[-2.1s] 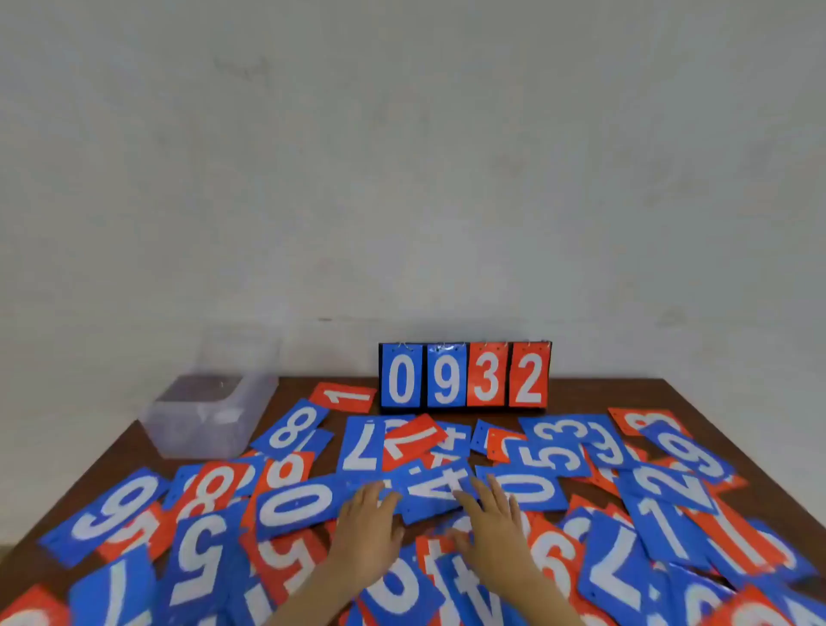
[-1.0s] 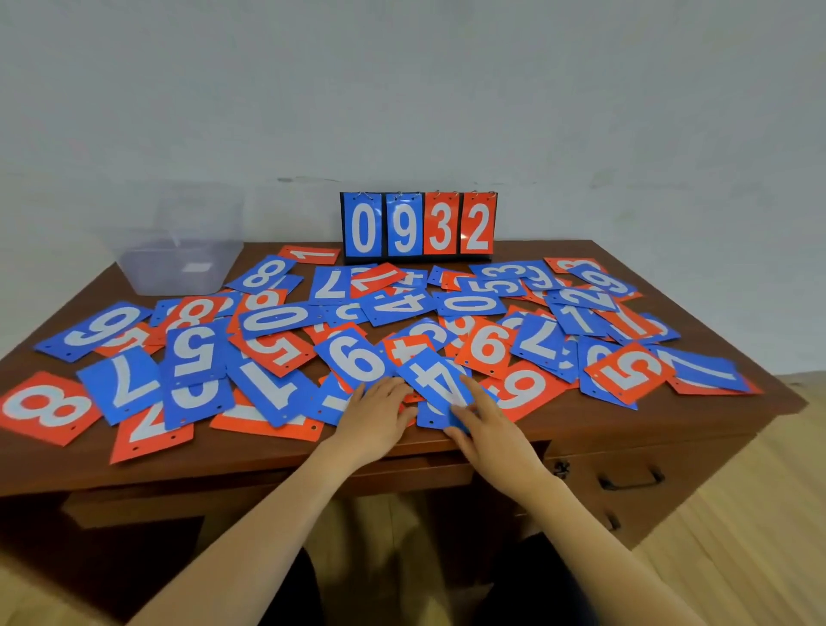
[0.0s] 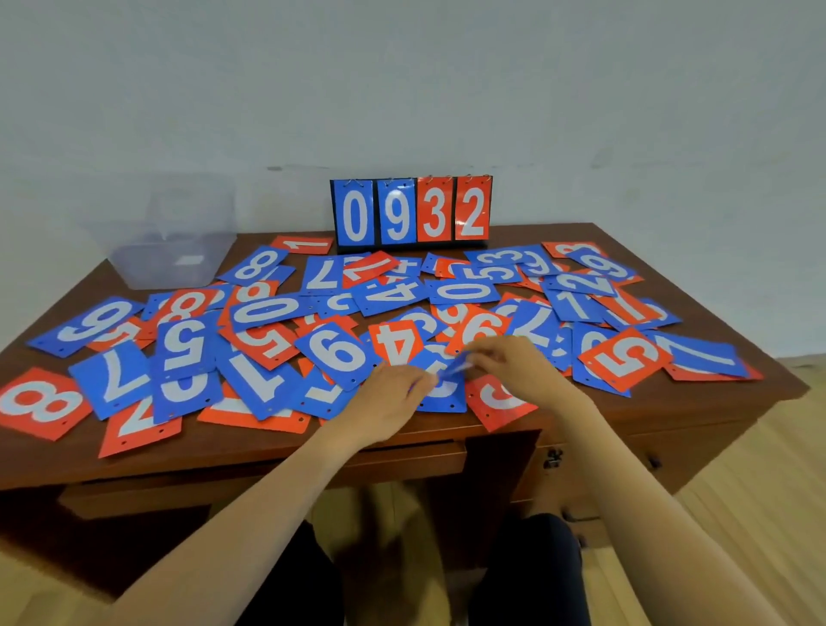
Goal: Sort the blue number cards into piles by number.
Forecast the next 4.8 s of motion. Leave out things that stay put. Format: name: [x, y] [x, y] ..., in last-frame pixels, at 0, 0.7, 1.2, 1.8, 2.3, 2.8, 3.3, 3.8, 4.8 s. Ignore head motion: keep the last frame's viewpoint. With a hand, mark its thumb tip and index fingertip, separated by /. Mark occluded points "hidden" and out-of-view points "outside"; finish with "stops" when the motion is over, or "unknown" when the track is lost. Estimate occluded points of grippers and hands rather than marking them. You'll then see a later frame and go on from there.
blue card with 4 and 5: [439, 368] [326, 341] [290, 367] [292, 363] [345, 317] [451, 298] hidden hidden hidden
blue card with 9 and 8: [336, 351] [336, 351] [327, 347] [321, 322] [417, 324] [477, 331] [428, 320] [434, 341] [455, 324]
left hand: [434, 374]/[438, 379] [296, 326]/[296, 314] [265, 364]/[252, 337] [263, 362]/[249, 332] [320, 319]/[326, 296] [465, 317]/[462, 294] [418, 317]/[408, 278] [423, 334]/[415, 299] [438, 320]/[447, 301]
right hand: [469, 348]/[458, 348] [356, 332]/[356, 314] [332, 381]/[337, 357] [335, 337]/[327, 319] [424, 287]/[418, 286] [473, 290]/[482, 276] [458, 281]/[457, 270] [452, 291]/[454, 287] [517, 306]/[505, 291]

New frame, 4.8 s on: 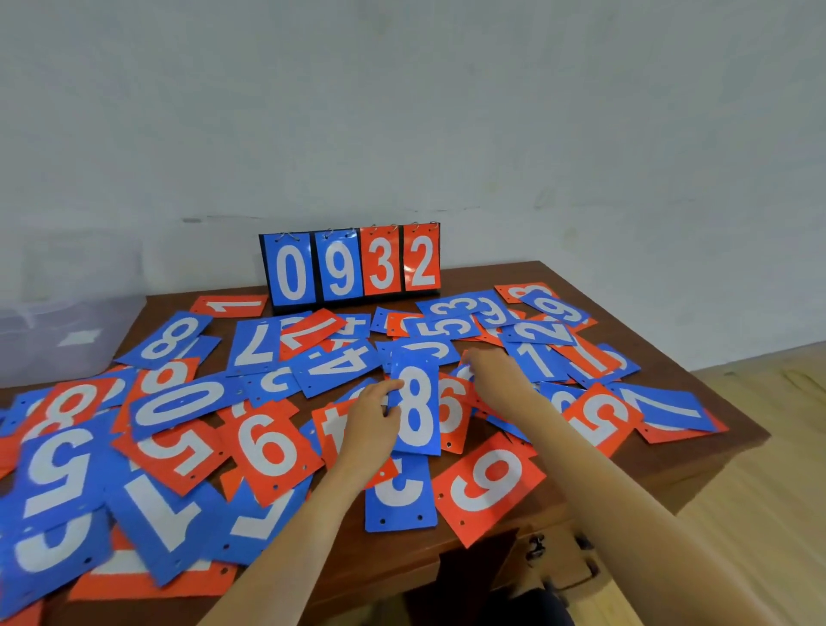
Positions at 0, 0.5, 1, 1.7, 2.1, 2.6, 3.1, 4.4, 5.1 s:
blue card with 9 and 8: [416, 404] [407, 392] [428, 384] hidden hidden hidden hidden hidden hidden
blue card with 7 and 6: hidden [477, 409] [453, 425] [363, 373] [363, 377] [360, 388] [355, 381] hidden hidden
blue card with 0: [419, 350] hidden hidden [408, 353] [409, 348] [404, 354] [416, 342] [345, 398] [347, 398]
left hand: [395, 403]/[404, 377] [378, 396]/[397, 369] [424, 418]/[424, 391] [338, 390]/[350, 361] [344, 391]/[353, 365] [334, 406]/[341, 371] [332, 401]/[341, 366] [316, 402]/[329, 375] [319, 399]/[333, 370]
right hand: [481, 374]/[466, 355] [481, 358]/[482, 339] [482, 383]/[492, 366] [408, 374]/[400, 341] [415, 359]/[410, 354] [414, 370]/[404, 337] [429, 332]/[422, 319] [382, 376]/[396, 341] [434, 360]/[409, 330]

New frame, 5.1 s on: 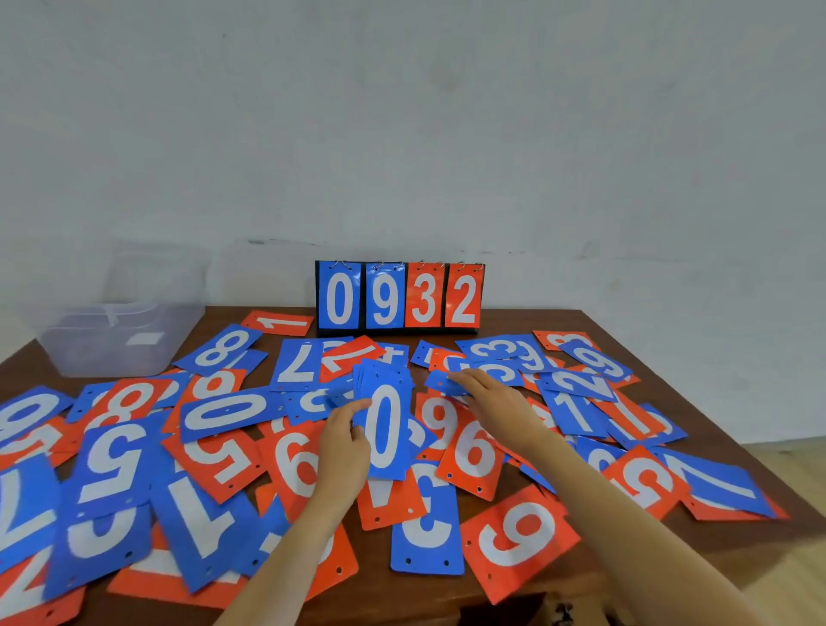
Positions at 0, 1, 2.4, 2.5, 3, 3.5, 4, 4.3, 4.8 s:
blue card with 2: [449, 383] [523, 469] [444, 440] [439, 440] hidden hidden hidden hidden hidden
blue card with 1 and 2: [576, 413] [576, 413] [499, 398] [495, 410] [429, 428] [394, 394] [398, 402] [425, 413] hidden
blue card with 5 and 6: [490, 373] [490, 373] [490, 373] [490, 373] [490, 373] [459, 369] [450, 367] [475, 386] [501, 460]
left hand: [357, 424]/[373, 398] [497, 476]/[520, 452] [423, 449]/[437, 416] [414, 456]/[429, 418] [411, 436]/[415, 407] [379, 407]/[383, 377] [381, 413]/[388, 384] [414, 424]/[413, 389] [482, 467]/[486, 437]
right hand: [471, 399]/[449, 367] [548, 414]/[560, 432] [538, 411]/[535, 398] [523, 429]/[527, 414] [447, 441]/[454, 404] [466, 387]/[469, 374] [473, 375]/[470, 364] [495, 398]/[490, 392] [520, 462]/[535, 447]

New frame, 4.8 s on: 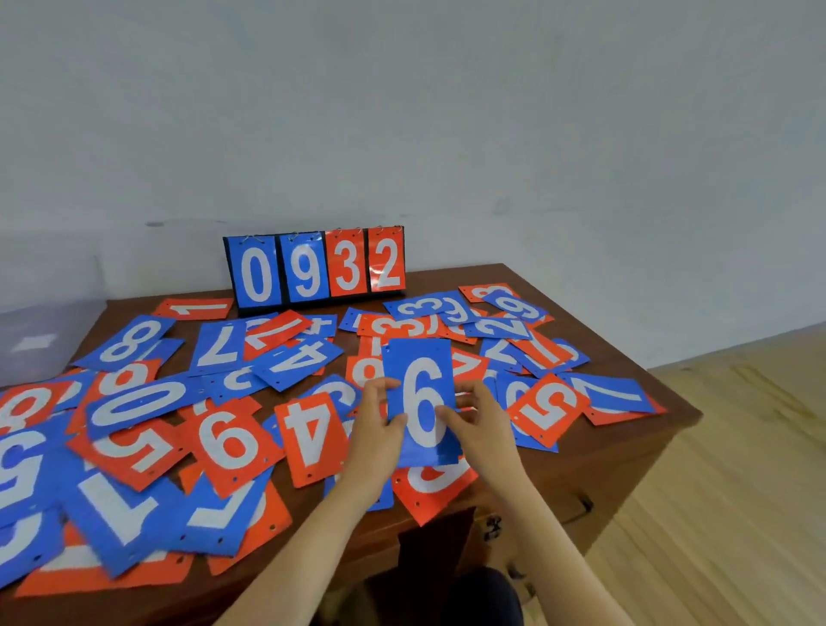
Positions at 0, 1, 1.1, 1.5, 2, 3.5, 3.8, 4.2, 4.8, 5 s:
blue card with 5 and 6: [421, 401] [440, 325] [437, 326] [386, 356] hidden hidden hidden hidden hidden hidden
blue card with 2 and 1: [497, 328] [486, 321] [474, 324] [435, 339] [335, 381] [335, 349] hidden hidden hidden hidden
blue card with 6: [352, 320] [352, 320] [352, 320] [352, 320] [352, 320] [380, 355] [380, 356] [369, 323] [374, 315] [376, 317]
left hand: [403, 411]/[404, 383] [425, 327]/[429, 312] [424, 327]/[426, 312] [369, 362]/[377, 339] [319, 385]/[314, 367] [316, 353]/[323, 337] [362, 348]/[354, 341] [350, 321]/[353, 308] [360, 311]/[357, 301] [361, 313]/[358, 302]
right hand: [437, 400]/[451, 385] [499, 336]/[480, 315] [497, 332]/[481, 316] [447, 328]/[444, 327] [350, 341]/[357, 327] [411, 306]/[402, 308] [408, 311]/[411, 310] [420, 313]/[419, 293] [409, 316]/[410, 302] [415, 318]/[408, 309]

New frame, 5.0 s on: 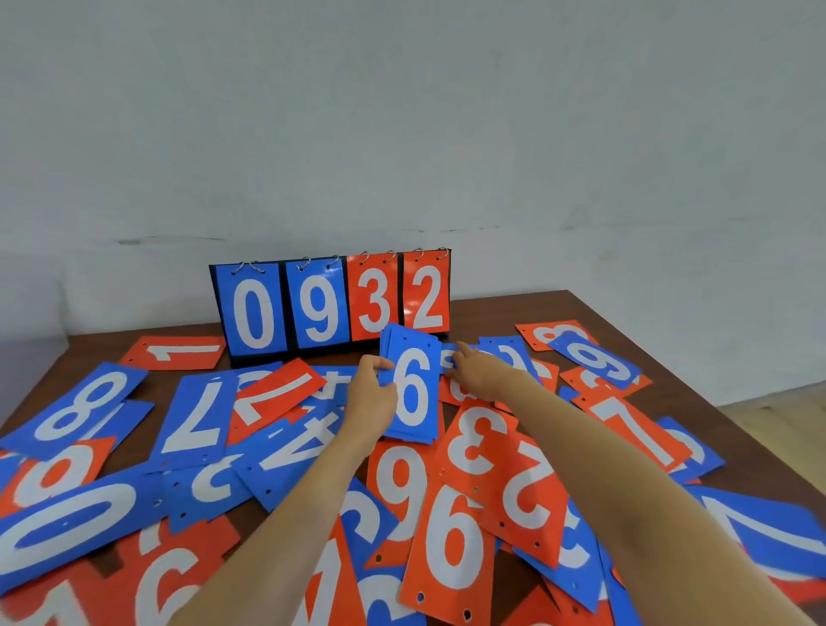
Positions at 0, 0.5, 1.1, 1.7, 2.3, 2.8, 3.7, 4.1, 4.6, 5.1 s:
blue card with 6: [412, 385] [387, 398] [385, 524] hidden hidden hidden hidden hidden hidden hidden
blue card with 3 and 4: [448, 358] [441, 363] [468, 582] [404, 606] [404, 590] [309, 603] outside outside hidden hidden
blue card with 3 and 4: [382, 598] [382, 598] [382, 598] [382, 598] [382, 598] [387, 623] [449, 461] [466, 513] [437, 534] [399, 525]
red card with 2: [527, 492] [527, 492] [527, 492] [527, 492] [527, 492] [527, 492] hidden hidden hidden [504, 463]
left hand: [392, 379]/[388, 361] [363, 395]/[361, 377] [369, 563]/[385, 542] [380, 592]/[341, 557] [364, 563]/[361, 508] [264, 597]/[245, 549] outside/[232, 596] [303, 614]/[329, 565] [418, 597]/[413, 567] [373, 569]/[366, 542]
right hand: [463, 375]/[452, 359] [463, 371]/[457, 353] [520, 534]/[520, 516] [445, 576]/[449, 537] [441, 550]/[447, 470] outside [515, 534]/[512, 488] [527, 548]/[523, 523] [543, 525]/[550, 484] [461, 478]/[467, 440]

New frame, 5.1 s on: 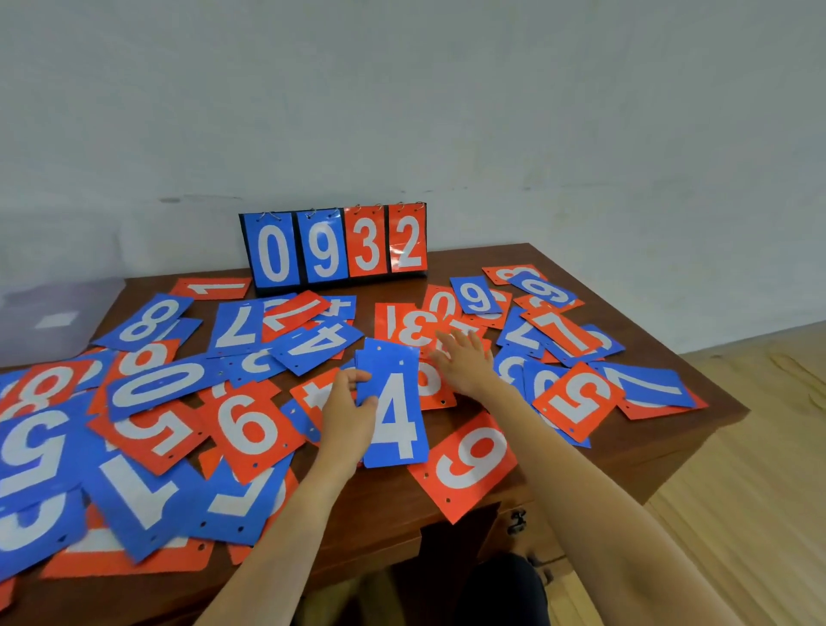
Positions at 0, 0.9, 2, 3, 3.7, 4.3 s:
blue card with 3 and 4: [391, 407] [415, 403] [417, 345] hidden hidden hidden
blue card with 3 and 2: [512, 370] [506, 380] [449, 401] [481, 417] [445, 416] [481, 373]
blue card with 0 and 6: [545, 388] hidden hidden [529, 414] [520, 382] [483, 401]
left hand: [372, 391]/[367, 375] [396, 387]/[393, 369] [409, 358]/[413, 345] [430, 388]/[433, 369] [406, 379]/[408, 359] [447, 368]/[457, 354]
right hand: [431, 352]/[437, 333] [478, 390]/[494, 395] [458, 333]/[467, 329] [522, 482]/[516, 434] [549, 364]/[539, 345] [507, 346]/[510, 335]

